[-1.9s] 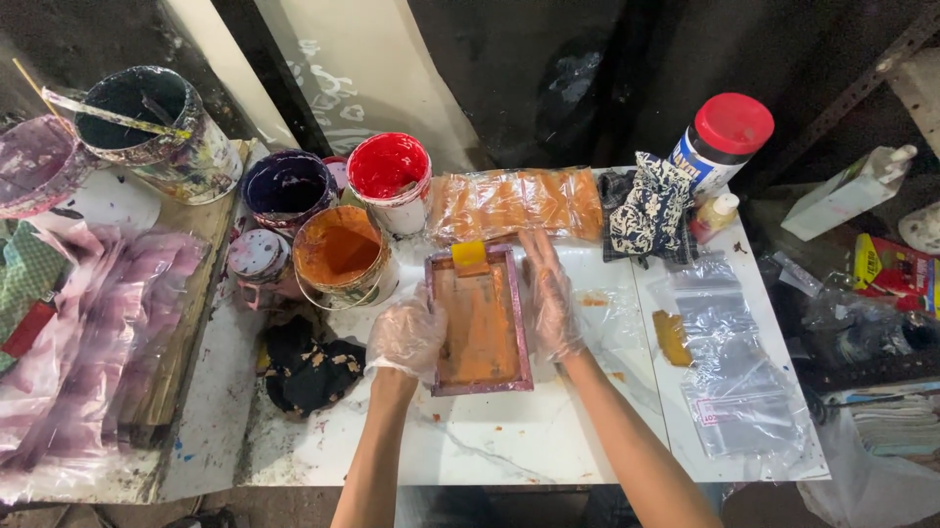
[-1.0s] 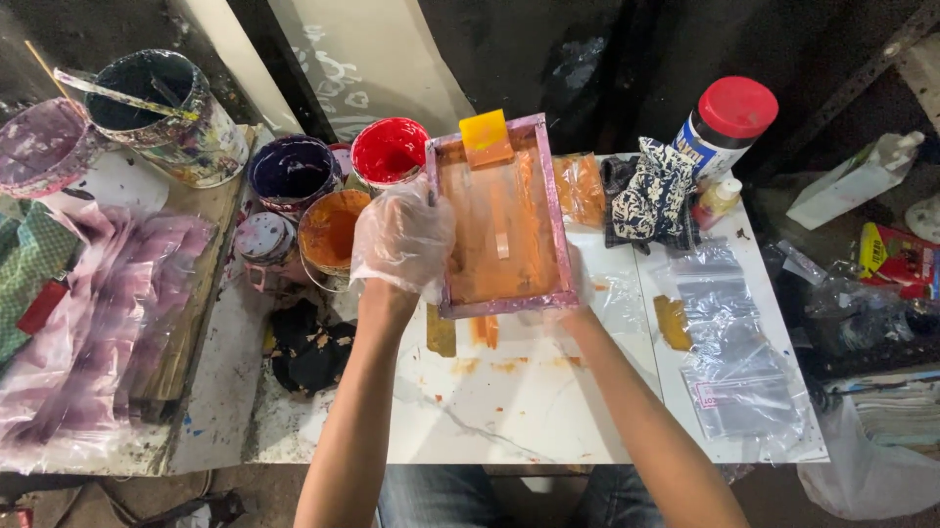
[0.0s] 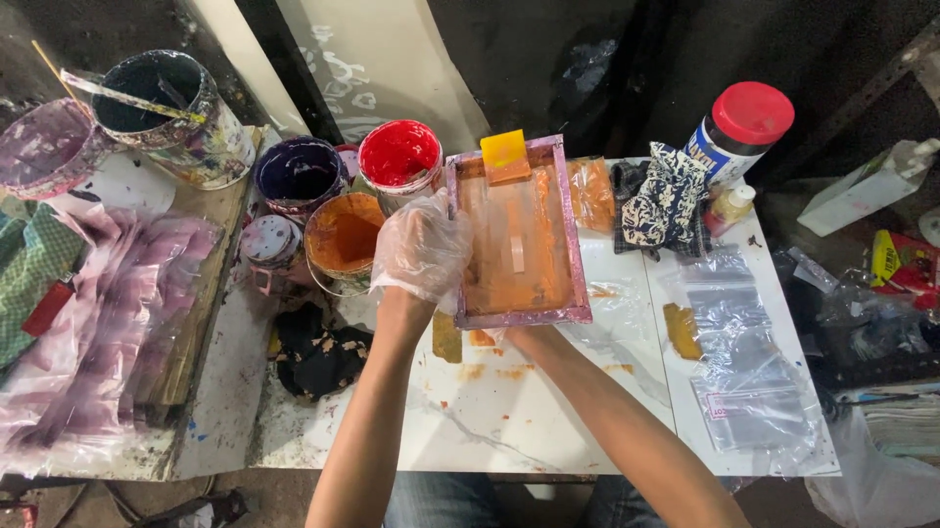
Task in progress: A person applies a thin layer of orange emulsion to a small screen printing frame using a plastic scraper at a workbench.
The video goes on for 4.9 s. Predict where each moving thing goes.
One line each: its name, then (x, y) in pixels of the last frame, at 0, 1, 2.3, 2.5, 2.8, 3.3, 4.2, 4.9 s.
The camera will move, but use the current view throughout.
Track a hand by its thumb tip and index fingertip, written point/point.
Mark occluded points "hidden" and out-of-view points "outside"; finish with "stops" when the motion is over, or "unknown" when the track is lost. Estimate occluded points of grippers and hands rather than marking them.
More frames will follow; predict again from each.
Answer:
small wooden screen printing frame: (515, 235) (545, 267) (521, 311) stops
yellow plastic scraper: (505, 157) (505, 157) (542, 242) (551, 247) (550, 245) (545, 247) stops
left hand: (465, 213)/(451, 205) (515, 238)/(494, 245) (477, 296)/(465, 274) (483, 295)/(472, 273) (487, 294)/(474, 271) (486, 293)/(471, 267) (509, 294)/(480, 274) (491, 287)/(473, 274)
right hand: (596, 270)/(593, 245) (607, 176)/(604, 151) (539, 253)/(539, 254) stops

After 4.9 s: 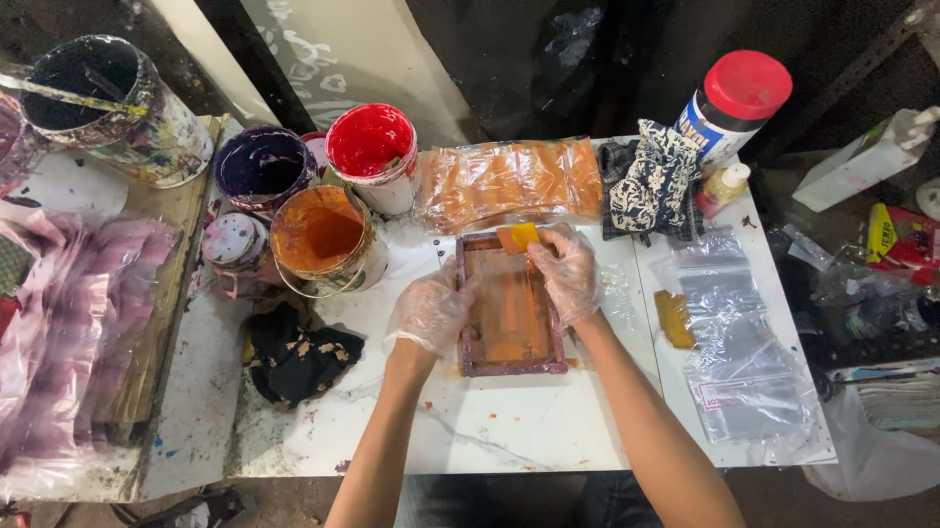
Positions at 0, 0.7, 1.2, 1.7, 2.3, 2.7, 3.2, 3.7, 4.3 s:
yellow plastic scraper: (519, 238) (517, 242) (527, 251) (529, 251) (517, 248) (500, 246) stops
left hand: (469, 280)/(451, 266) (475, 292)/(471, 249) (476, 282)/(465, 246) (484, 277)/(471, 246) (476, 281)/(467, 241) (470, 297)/(462, 241) (448, 266)/(451, 252) (466, 283)/(452, 273) (447, 272)/(451, 248)
right hand: (525, 245)/(522, 238) (526, 247)/(523, 242) (535, 256)/(539, 252) (532, 255)/(533, 253) (525, 252)/(528, 243) (511, 250)/(513, 252) (497, 251)/(510, 252) (496, 251)/(511, 253) (503, 251)/(515, 258)

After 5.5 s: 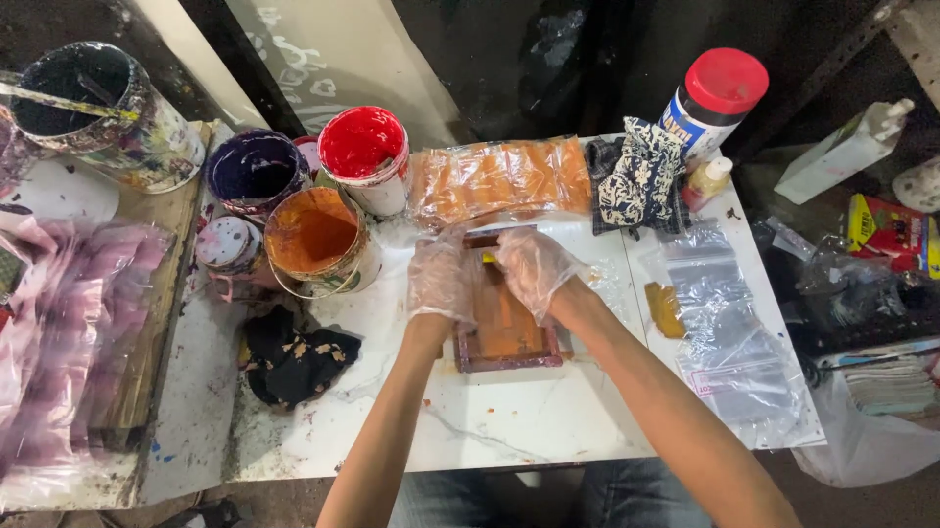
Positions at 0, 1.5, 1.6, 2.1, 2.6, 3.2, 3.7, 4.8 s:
yellow plastic scraper: (491, 260) (511, 244) (511, 245) stops
left hand: (470, 251)/(467, 228) (453, 248)/(458, 214) (455, 245)/(459, 215) (433, 256)/(439, 237) (440, 285)/(440, 287) (432, 277)/(435, 279) (434, 282)/(435, 285) (438, 262)/(446, 240)
right hand: (503, 268)/(507, 268) (514, 237)/(514, 239) stops

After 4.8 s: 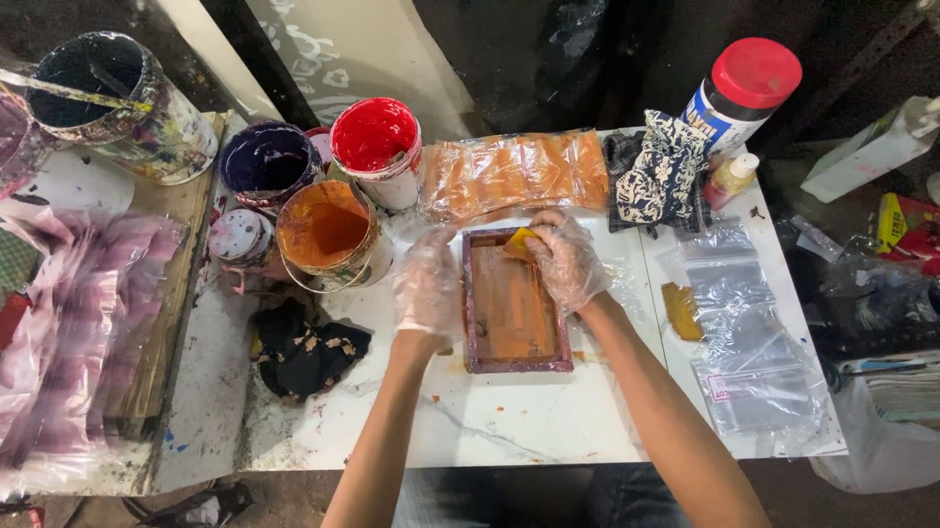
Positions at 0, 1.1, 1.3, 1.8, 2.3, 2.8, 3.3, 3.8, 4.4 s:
yellow plastic scraper: (519, 245) (520, 242) (513, 243) (511, 294) (510, 254) (507, 323) (506, 274) (506, 320) (518, 319)
left hand: (445, 254)/(454, 232) (469, 251)/(470, 223) (472, 252)/(474, 225) (484, 256)/(484, 226) (480, 259)/(489, 230) (476, 259)/(489, 228) (483, 264)/(489, 226) (475, 260)/(489, 225) (488, 260)/(488, 226)
right hand: (525, 236)/(527, 236) (525, 238)/(528, 236) (516, 242)/(522, 241) (516, 307)/(524, 313) (519, 267)/(518, 269) (508, 335)/(511, 334) (527, 293)/(517, 281) (521, 331)/(530, 342) (531, 311)/(541, 324)

